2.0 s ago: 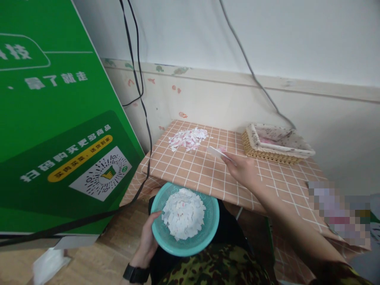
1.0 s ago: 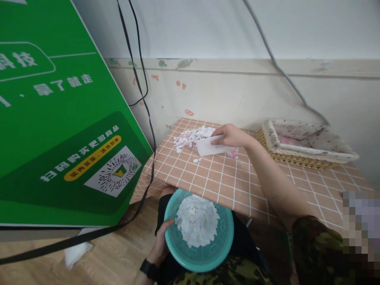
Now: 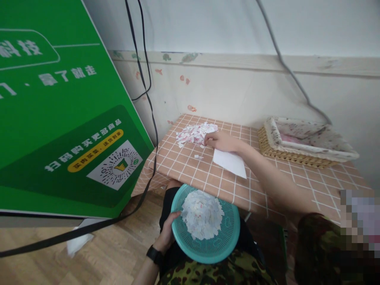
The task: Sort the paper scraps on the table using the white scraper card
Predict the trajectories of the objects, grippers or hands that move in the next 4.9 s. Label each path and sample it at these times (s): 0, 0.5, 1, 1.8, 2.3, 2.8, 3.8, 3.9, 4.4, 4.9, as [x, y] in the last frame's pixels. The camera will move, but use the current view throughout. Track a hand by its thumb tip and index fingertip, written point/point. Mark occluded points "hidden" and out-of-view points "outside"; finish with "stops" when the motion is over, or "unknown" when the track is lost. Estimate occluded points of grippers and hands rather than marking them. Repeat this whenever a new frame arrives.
white scraper card: [230, 162] [224, 170] [224, 168] [222, 172] [223, 170] [227, 167] stops
right hand: [209, 144]/[206, 146] [201, 156]/[202, 155] [203, 152]/[205, 154] [201, 157]/[204, 155] [204, 152]/[207, 156] [205, 150]/[203, 151] [206, 147]/[205, 146] [207, 147]/[206, 146] [209, 151]/[205, 148] [210, 146]/[207, 143]

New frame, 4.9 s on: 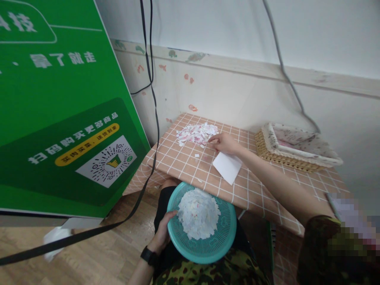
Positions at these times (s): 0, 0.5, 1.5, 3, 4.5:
white scraper card: [227, 167] [233, 198] [309, 228] [220, 150] [229, 162]
teal plastic basket of white scraps: [202, 222] [194, 222] [185, 220] [187, 219] [188, 218]
left hand: [176, 211]/[181, 212] [169, 213]/[174, 213] [164, 216]/[167, 214] [166, 214]/[169, 213] [166, 214]/[170, 213]
right hand: [212, 146]/[209, 143] [206, 170]/[205, 171] [270, 233]/[258, 234] [226, 150]/[221, 147] [235, 154]/[232, 151]

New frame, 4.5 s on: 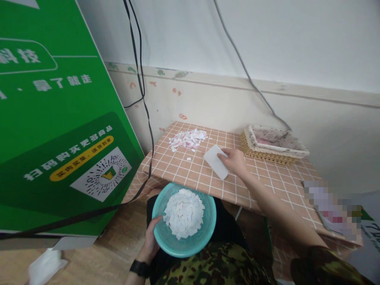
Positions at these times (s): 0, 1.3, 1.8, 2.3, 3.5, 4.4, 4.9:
white scraper card: [217, 162] [208, 150] [199, 146] [201, 148] [200, 162] [210, 191] [194, 172]
small white paper scrap: [189, 159] [189, 159] [189, 159] [189, 159] [188, 168] stops
right hand: [221, 154]/[218, 152] [210, 145]/[207, 142] [203, 144]/[199, 142] [206, 146]/[203, 144] [205, 163]/[200, 162] [226, 201]/[212, 192] [203, 182]/[195, 174]

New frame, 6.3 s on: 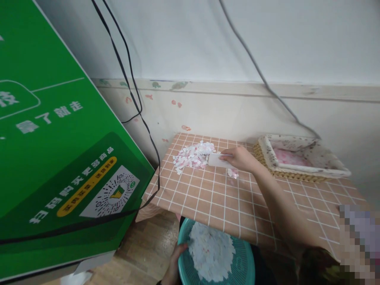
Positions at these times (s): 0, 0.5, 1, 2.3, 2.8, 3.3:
white scraper card: [218, 160] [218, 163] [218, 162] [219, 168] [214, 169] [212, 170]
teal plastic basket of white scraps: [216, 256] [219, 258] [224, 267] hidden [209, 262] [207, 261]
left hand: [187, 242]/[192, 239] [189, 244]/[193, 237] [194, 252]/[195, 243] unknown
right hand: [222, 157]/[221, 158] [221, 158]/[218, 158] [221, 159]/[217, 159] [222, 162]/[217, 162] [217, 166]/[215, 167] [217, 167]/[214, 168]

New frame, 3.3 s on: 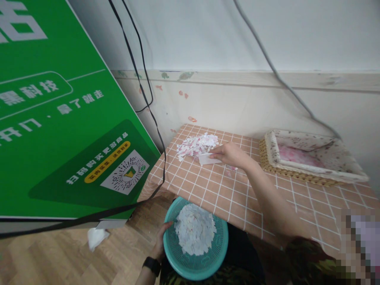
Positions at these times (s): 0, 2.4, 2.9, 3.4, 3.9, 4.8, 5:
white scraper card: [208, 159] [202, 159] [205, 161] [211, 171] [208, 170] [204, 169] [202, 159]
teal plastic basket of white scraps: [196, 237] [195, 237] [194, 238] [185, 230] [178, 225] [184, 221] [186, 222]
left hand: [172, 218]/[175, 216] [172, 221]/[175, 219] [171, 222]/[176, 223] [165, 219]/[169, 217] [161, 214]/[164, 212] [165, 211]/[169, 207] [166, 210]/[170, 208]
right hand: [213, 156]/[210, 158] [205, 159]/[203, 161] [210, 159]/[214, 162] [220, 172]/[219, 174] unknown

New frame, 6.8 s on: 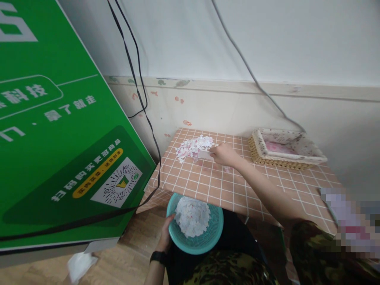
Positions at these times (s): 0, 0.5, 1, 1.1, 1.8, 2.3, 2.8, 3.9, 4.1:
white scraper card: [205, 155] [202, 156] [200, 158] [203, 159] [195, 158] [194, 159] [201, 165] [234, 151] [235, 150]
right hand: [213, 154]/[214, 156] [211, 154]/[213, 156] [209, 156]/[211, 159] [211, 156]/[212, 158] [203, 157]/[203, 159] [201, 158]/[202, 160] [204, 161]/[204, 163] [242, 154]/[241, 154] [243, 151]/[242, 152]

